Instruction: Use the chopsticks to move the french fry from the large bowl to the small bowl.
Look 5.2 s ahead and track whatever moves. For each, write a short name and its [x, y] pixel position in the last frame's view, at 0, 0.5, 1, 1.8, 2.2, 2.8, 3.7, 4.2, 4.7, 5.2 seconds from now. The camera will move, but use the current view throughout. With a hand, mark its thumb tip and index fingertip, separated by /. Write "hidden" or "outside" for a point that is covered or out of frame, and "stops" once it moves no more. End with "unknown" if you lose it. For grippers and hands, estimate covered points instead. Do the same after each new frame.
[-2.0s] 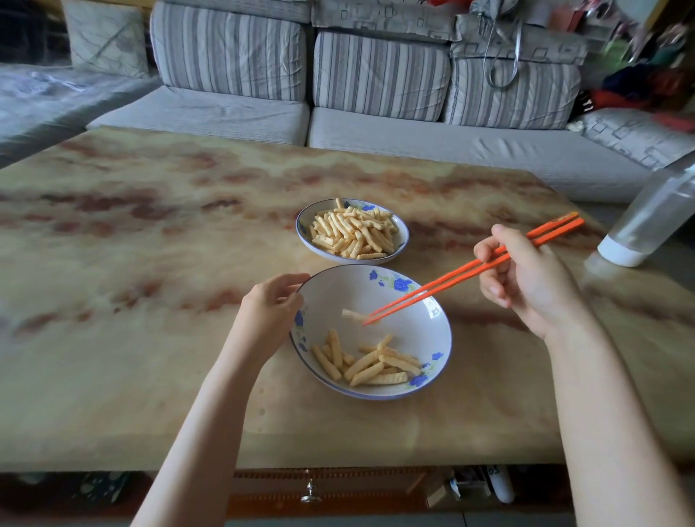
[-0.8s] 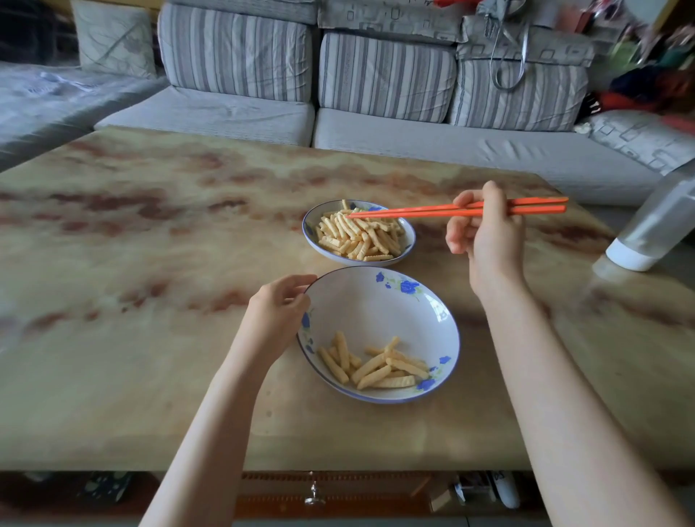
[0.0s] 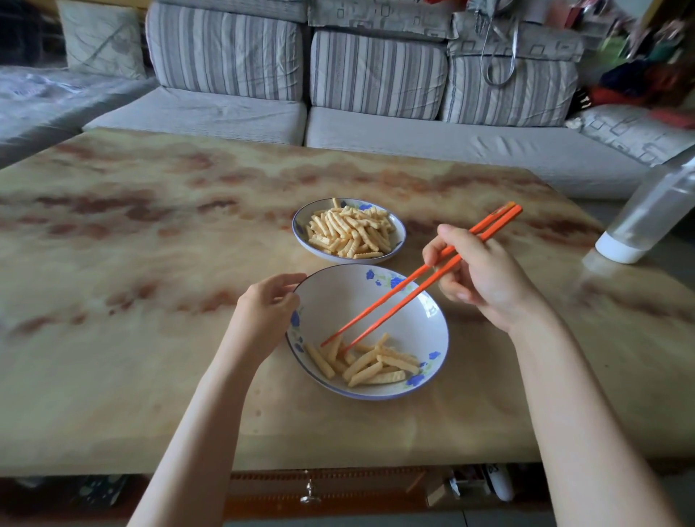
orange chopsticks: [426, 276] [443, 247] [419, 209] [458, 248] [439, 275] [442, 250] [431, 220] [451, 274] [444, 279] [478, 234]
french fry: [335, 348] [331, 276] [324, 212] hidden hidden hidden hidden hidden hidden hidden
french fry: [349, 356] [349, 356] [349, 356] [349, 356] [344, 348] [326, 274] hidden hidden hidden hidden
french fry: [330, 358] [330, 358] [330, 358] [330, 358] [330, 358] [330, 358] [330, 358] [330, 358] [329, 343] [346, 238]
right hand: [439, 228]/[430, 267] [472, 214]/[459, 239] [445, 192]/[421, 207] [479, 209]/[461, 240] [453, 229]/[442, 264] [468, 218]/[454, 241] [456, 195]/[429, 218] [464, 224]/[453, 265] [456, 231]/[447, 271] [507, 207]/[489, 228]

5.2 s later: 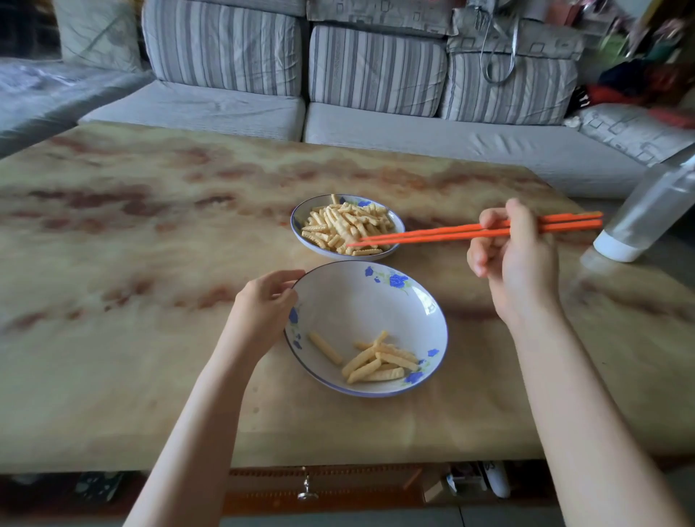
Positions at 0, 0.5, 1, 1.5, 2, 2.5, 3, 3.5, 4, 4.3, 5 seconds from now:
orange chopsticks: [478, 231] [437, 208] [473, 223] [428, 277] [436, 269] [464, 219] [454, 210] [465, 250] [465, 280] [463, 272] [453, 213]
french fry: [345, 234] [345, 208] hidden hidden hidden hidden hidden hidden hidden hidden hidden
french fry: [325, 349] [325, 349] [325, 349] [324, 348] [329, 327] [354, 214] hidden hidden hidden hidden hidden
french fry: [358, 361] [358, 361] [358, 361] [358, 361] [358, 361] [358, 361] [358, 361] [358, 361] [358, 361] [346, 338] [349, 211]
right hand: [507, 204]/[490, 225] [470, 187]/[439, 206] [500, 199]/[471, 221] [439, 223]/[433, 268] [454, 221]/[444, 260] [494, 200]/[468, 217] [480, 189]/[451, 207] [488, 208]/[470, 242] [479, 225]/[473, 265] [479, 221]/[477, 258] [485, 195]/[457, 212]

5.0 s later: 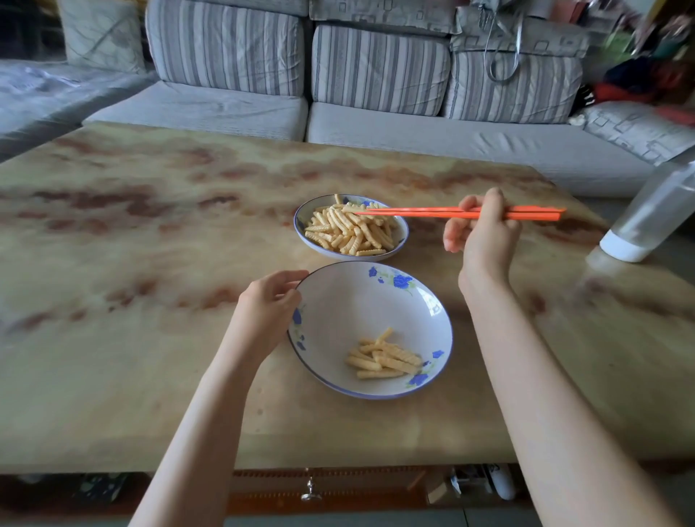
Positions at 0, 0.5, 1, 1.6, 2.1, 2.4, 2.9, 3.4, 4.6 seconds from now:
orange chopsticks: [458, 213] [467, 214] [499, 260] [483, 274] [479, 231] [451, 210] [482, 221] [496, 271] [467, 260]
french fry: [383, 337] [383, 337] [383, 337] [367, 331] [362, 231] [354, 208] hidden hidden hidden
right hand: [490, 194]/[462, 212] [495, 193]/[463, 212] [519, 215]/[506, 250] [499, 229]/[495, 262] [508, 212]/[494, 226] [478, 192]/[450, 208] [509, 195]/[480, 219] [514, 219]/[503, 259] [493, 227]/[480, 253]

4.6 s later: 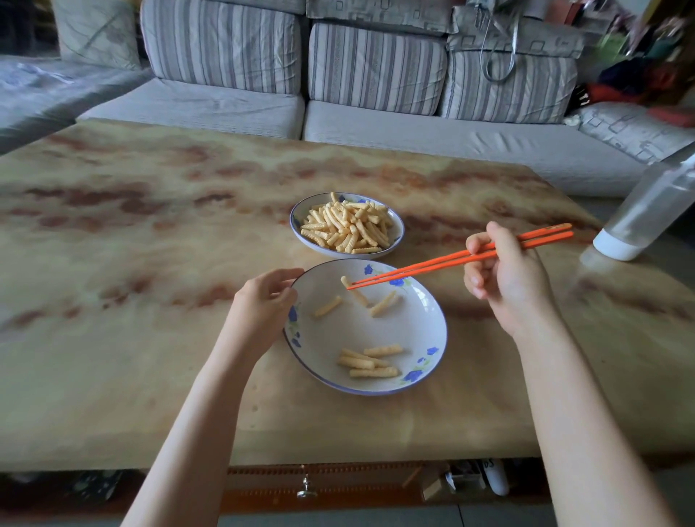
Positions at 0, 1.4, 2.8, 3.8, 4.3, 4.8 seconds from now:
orange chopsticks: [462, 258] [466, 233] [476, 262] [455, 232] [452, 230] [441, 258]
french fry: [354, 290] [369, 222] hidden hidden hidden hidden
french fry: [383, 303] [386, 309] [383, 305] [353, 226] hidden hidden
right hand: [487, 225]/[474, 250] [495, 215]/[464, 230] [500, 224]/[483, 255] [484, 216]/[458, 231] [480, 211]/[449, 228] [464, 216]/[443, 248]

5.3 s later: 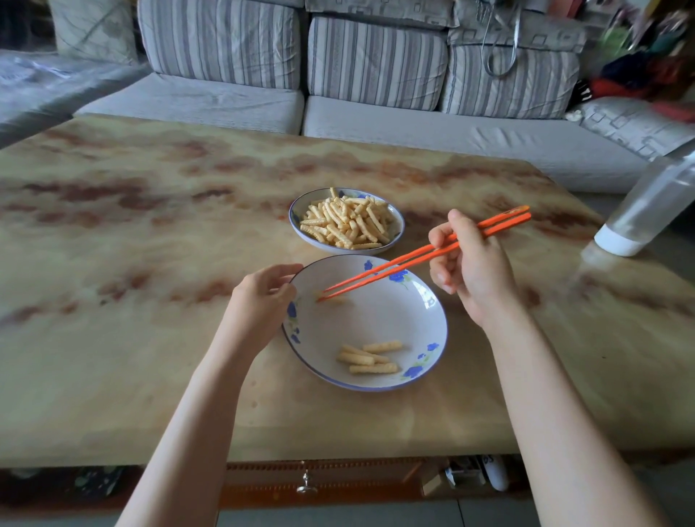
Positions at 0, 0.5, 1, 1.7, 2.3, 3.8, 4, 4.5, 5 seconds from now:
orange chopsticks: [427, 253] [454, 199] [466, 201] [495, 274] [500, 234] [494, 220] [483, 249] [470, 274] [471, 265]
french fry: [329, 300] [355, 194] hidden hidden hidden hidden hidden hidden hidden
french fry: [383, 347] [383, 347] [383, 347] [381, 347] [374, 247] hidden hidden hidden hidden
french fry: [365, 353] [365, 353] [365, 353] [365, 353] [365, 353] [365, 353] [365, 353] [363, 351] [355, 326]
right hand: [451, 212]/[437, 244] [486, 180]/[455, 199] [495, 177]/[462, 200] [509, 222]/[499, 263] [531, 207]/[519, 226] [524, 194]/[495, 217] [505, 200]/[491, 241] [482, 222]/[476, 265] [487, 215]/[478, 254]

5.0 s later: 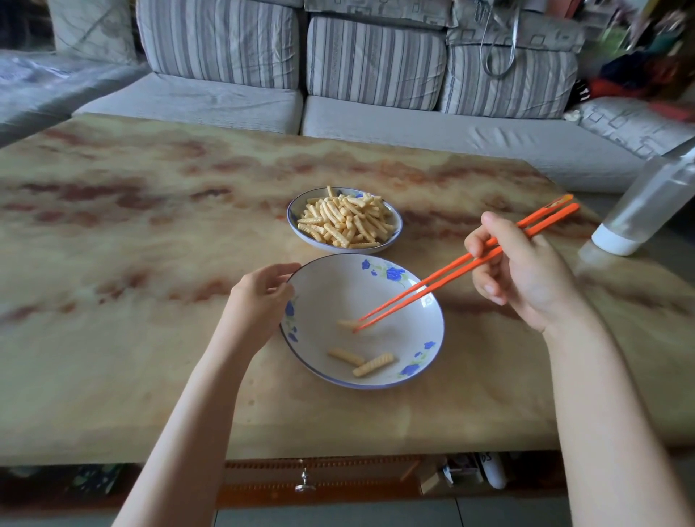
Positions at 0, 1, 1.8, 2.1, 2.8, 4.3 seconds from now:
orange chopsticks: [467, 264] [481, 224] [458, 273] [459, 260] [464, 228] [470, 252]
french fry: [352, 325] [373, 212] hidden hidden hidden hidden
french fry: [346, 356] [346, 356] [346, 355] [338, 327] [369, 217] hidden
french fry: [374, 365] [374, 365] [374, 365] [374, 365] [374, 365] [352, 303]
right hand: [483, 214]/[474, 253] [507, 205]/[476, 224] [463, 216]/[460, 265] [476, 205]/[467, 251] [490, 209]/[457, 228] [492, 208]/[485, 241]

